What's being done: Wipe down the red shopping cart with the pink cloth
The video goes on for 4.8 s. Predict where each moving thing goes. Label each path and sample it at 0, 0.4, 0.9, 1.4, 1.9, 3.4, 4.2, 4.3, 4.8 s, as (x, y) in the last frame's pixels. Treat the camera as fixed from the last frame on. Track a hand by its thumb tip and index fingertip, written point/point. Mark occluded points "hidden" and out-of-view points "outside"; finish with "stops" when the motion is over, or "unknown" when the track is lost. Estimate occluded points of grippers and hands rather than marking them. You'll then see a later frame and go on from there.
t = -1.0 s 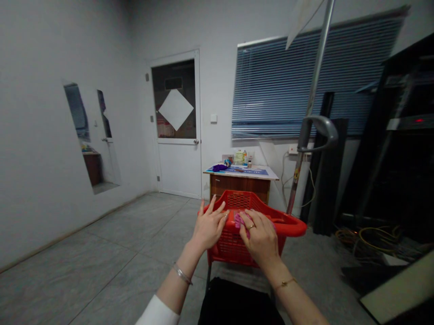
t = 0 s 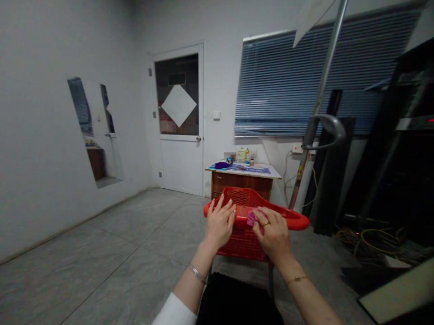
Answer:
red shopping cart: (244, 233) (244, 232) (245, 233) (245, 232) (244, 233) (250, 228) stops
pink cloth: (253, 219) (260, 217) (273, 220) (252, 219) (242, 215) (249, 208) (251, 209) (268, 215) (248, 207)
left hand: (233, 212)/(239, 207) (234, 212)/(239, 206) (234, 211)/(239, 206) (232, 212)/(237, 206) (232, 211)/(237, 206) (233, 199)/(236, 203) (236, 200)/(238, 200) stops
right hand: (258, 220)/(254, 210) (258, 215)/(258, 207) (275, 219)/(272, 209) (257, 220)/(252, 211) (244, 214)/(243, 209) (249, 206)/(248, 201) (252, 208)/(250, 201) (270, 210)/(267, 202) (249, 205)/(247, 200)

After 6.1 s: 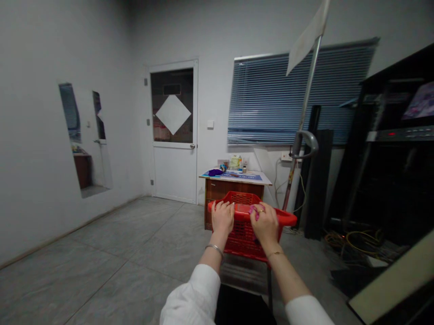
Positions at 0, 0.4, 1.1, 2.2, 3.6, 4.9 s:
pink cloth: (254, 211) (269, 217) (257, 214) (260, 212) (264, 213) (276, 223)
right hand: (254, 210)/(253, 206) (270, 214)/(268, 207) (259, 214)/(257, 206) (262, 210)/(260, 206) (267, 212)/(265, 203) (277, 213)/(275, 205)

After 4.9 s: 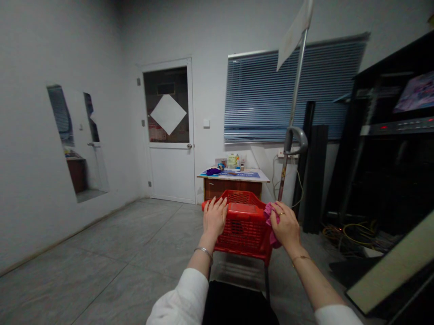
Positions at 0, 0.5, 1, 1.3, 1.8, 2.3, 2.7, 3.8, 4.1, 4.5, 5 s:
pink cloth: (271, 221) (239, 213) (250, 211) (240, 212) (245, 210) (275, 222) (232, 211) (274, 219) (239, 207) (274, 217) (254, 212)
right hand: (273, 212)/(270, 203) (242, 213)/(238, 205) (251, 210)/(250, 203) (245, 214)/(241, 205) (246, 210)/(244, 203) (278, 213)/(274, 204) (236, 213)/(232, 204) (279, 211)/(276, 204) (241, 208)/(238, 202) (278, 207)/(276, 202) (257, 212)/(254, 203)

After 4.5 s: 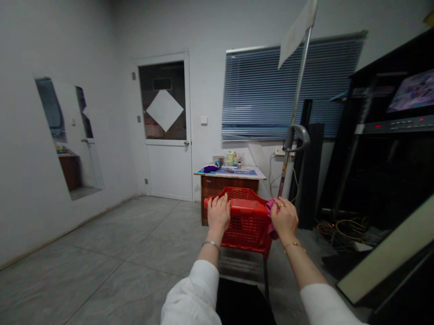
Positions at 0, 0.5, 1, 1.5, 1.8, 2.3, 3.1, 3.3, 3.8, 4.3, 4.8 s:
pink cloth: (271, 214) (252, 209) (239, 206) (267, 209) (234, 206) (267, 208) (257, 206) (234, 206) (266, 211) (254, 208) (235, 209)
right hand: (276, 204)/(274, 199) (256, 209)/(252, 200) (241, 206)/(238, 200) (269, 207)/(267, 201) (237, 207)/(234, 200) (269, 207)/(267, 201) (260, 205)/(259, 200) (237, 207)/(234, 201) (269, 207)/(267, 201) (259, 211)/(256, 201) (240, 209)/(237, 201)

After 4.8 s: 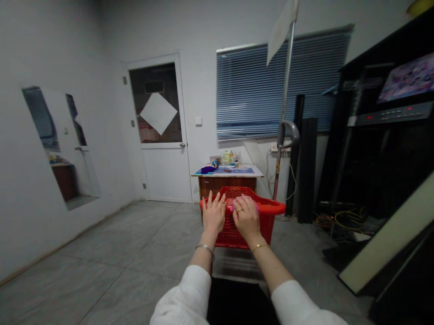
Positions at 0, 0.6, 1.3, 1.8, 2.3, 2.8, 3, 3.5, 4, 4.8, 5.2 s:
pink cloth: (233, 209) (251, 205) (261, 206) (254, 206) (229, 206) (266, 208) (238, 208) (279, 216) (232, 206) (234, 205) (268, 209)
right hand: (237, 209)/(234, 201) (254, 206)/(252, 199) (265, 205)/(263, 199) (259, 207)/(256, 199) (232, 207)/(230, 201) (269, 205)/(267, 199) (239, 206)/(237, 200) (282, 207)/(282, 200) (235, 209)/(231, 201) (238, 210)/(234, 201) (270, 204)/(268, 198)

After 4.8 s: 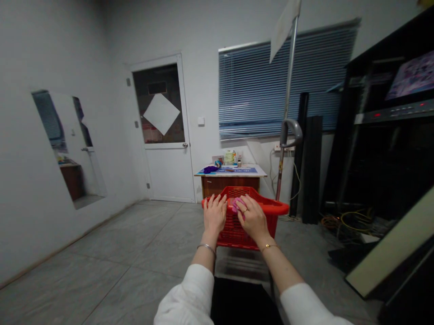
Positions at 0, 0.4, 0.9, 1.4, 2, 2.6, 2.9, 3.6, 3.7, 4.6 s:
pink cloth: (236, 205) (270, 209) (247, 204) (244, 206) (274, 212) (250, 203) (271, 213) (269, 219) (273, 220) (247, 234)
left hand: (225, 204)/(226, 196) (226, 203)/(228, 196) (225, 203)/(226, 195) (227, 203)/(228, 195) (227, 204)/(228, 195) (225, 204)/(226, 195) (225, 204)/(226, 195) (248, 206)/(249, 200) (247, 206)/(248, 200) (231, 207)/(232, 204)
right hand: (240, 210)/(235, 201) (273, 204)/(271, 198) (250, 209)/(245, 200) (245, 205)/(243, 198) (278, 205)/(276, 199) (250, 206)/(247, 200) (270, 205)/(268, 200) (266, 206)/(262, 202) (272, 206)/(268, 202) (251, 215)/(248, 210)

